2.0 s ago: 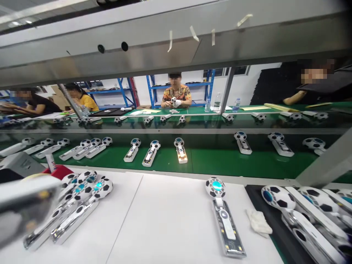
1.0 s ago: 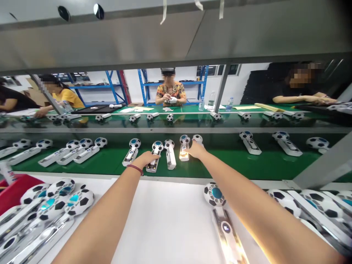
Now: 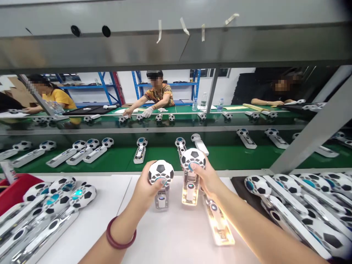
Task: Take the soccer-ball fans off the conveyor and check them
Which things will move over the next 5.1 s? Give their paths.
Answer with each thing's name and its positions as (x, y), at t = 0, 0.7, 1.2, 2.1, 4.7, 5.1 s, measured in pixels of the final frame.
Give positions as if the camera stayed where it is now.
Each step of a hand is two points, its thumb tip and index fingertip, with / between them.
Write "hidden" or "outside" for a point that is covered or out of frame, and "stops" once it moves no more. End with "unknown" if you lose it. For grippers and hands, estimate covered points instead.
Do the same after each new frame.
soccer-ball handheld fan: (162, 185) (158, 192) (158, 191) (160, 191) (176, 144) (173, 137)
soccer-ball handheld fan: (192, 176) (181, 190) (181, 190) (182, 190) (220, 140) (224, 147)
soccer-ball handheld fan: (99, 150) (99, 150) (99, 150) (99, 150) (99, 150) (157, 147)
soccer-ball handheld fan: (141, 150) (141, 150) (141, 150) (141, 150) (141, 150) (196, 150)
left hand: (166, 178)/(159, 163) (164, 196)/(161, 188) (164, 197)/(162, 188) (165, 198)/(162, 187) (178, 140)/(175, 140) (158, 149)/(156, 147)
right hand: (190, 162)/(192, 151) (181, 201)/(180, 178) (181, 202)/(179, 178) (180, 202)/(178, 181) (211, 137)/(218, 129) (197, 148)/(201, 144)

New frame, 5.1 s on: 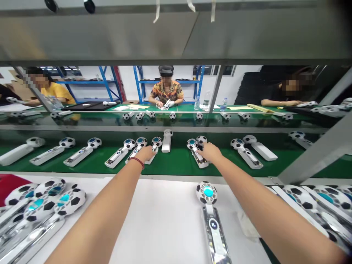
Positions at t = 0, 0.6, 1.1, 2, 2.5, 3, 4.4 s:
soccer-ball handheld fan: (153, 149) (162, 162) (153, 199) stops
soccer-ball handheld fan: (197, 153) (205, 154) (189, 214) (179, 205) (179, 209) (178, 213) (180, 214)
left hand: (156, 150)/(153, 148) (158, 146)/(168, 156) (153, 201)/(154, 185) (157, 210)/(155, 194) (158, 212)/(156, 195) (155, 208)/(154, 193) (155, 213)/(152, 194)
right hand: (197, 150)/(201, 146) (197, 148)/(197, 149) (185, 211)/(175, 189) (177, 221)/(176, 185) (176, 225)/(174, 190) (175, 229)/(174, 192) (178, 233)/(177, 183)

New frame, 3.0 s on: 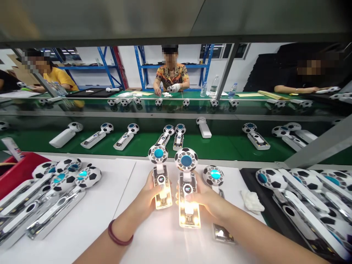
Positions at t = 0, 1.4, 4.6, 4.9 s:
soccer-ball handheld fan: (161, 177) (161, 178) hidden (180, 204)
soccer-ball handheld fan: (188, 188) (191, 187) (198, 204) (198, 204)
soccer-ball handheld fan: (179, 136) (179, 136) (278, 145) (271, 148)
right hand: (186, 199)/(183, 171) (191, 200)/(186, 163) (281, 159)/(263, 117) (269, 159)/(253, 121)

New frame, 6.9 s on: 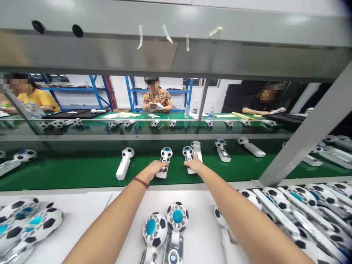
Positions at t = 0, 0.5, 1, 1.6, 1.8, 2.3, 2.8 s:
soccer-ball handheld fan: (189, 159) (200, 176) (196, 186) (195, 195) (195, 198) (194, 203) (193, 205)
soccer-ball handheld fan: (164, 162) (143, 185) (138, 190) (150, 196) (155, 199) (156, 202) (155, 203)
left hand: (168, 162)/(166, 166) (138, 160)/(147, 167) (142, 190)/(139, 181) (155, 206)/(150, 180) (159, 210)/(153, 183) (155, 215)/(154, 187) (158, 213)/(153, 185)
right hand: (189, 157)/(188, 158) (202, 151)/(194, 160) (191, 185)/(193, 180) (191, 204)/(188, 184) (191, 209)/(187, 183) (191, 217)/(185, 188) (191, 221)/(184, 188)

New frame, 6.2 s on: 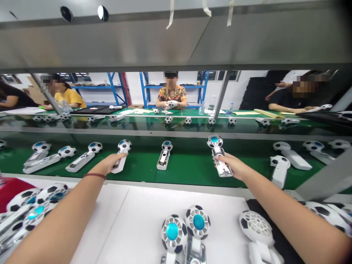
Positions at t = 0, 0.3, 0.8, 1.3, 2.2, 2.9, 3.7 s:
soccer-ball handheld fan: (219, 155) (222, 166) (226, 194) (219, 180) (221, 199) (225, 203) (224, 203)
soccer-ball handheld fan: (121, 155) (144, 159) (155, 190) (174, 183) (188, 197) (189, 200) (190, 201)
left hand: (126, 152)/(125, 157) (141, 153)/(150, 158) (162, 200)/(160, 186) (179, 196)/(173, 177) (192, 218)/(187, 191) (191, 219)/(191, 194) (192, 222)/(189, 189)
right hand: (215, 158)/(215, 156) (230, 148)/(218, 154) (223, 198)/(220, 180) (217, 191)/(215, 168) (225, 223)/(210, 176) (236, 232)/(214, 179) (237, 234)/(214, 173)

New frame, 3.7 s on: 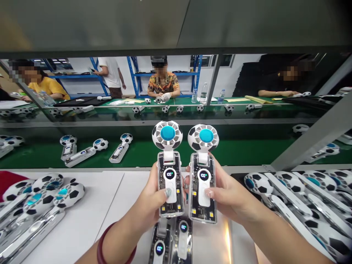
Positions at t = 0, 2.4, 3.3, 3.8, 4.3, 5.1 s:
soccer-ball handheld fan: (203, 174) hidden (187, 133) (187, 133) (187, 133) hidden
soccer-ball handheld fan: (169, 169) hidden (138, 138) stops
soccer-ball handheld fan: (120, 148) (120, 148) (158, 146) (169, 138) (199, 162) (202, 165)
soccer-ball handheld fan: (85, 153) (85, 153) (125, 151) (135, 151) (149, 170) (145, 176)

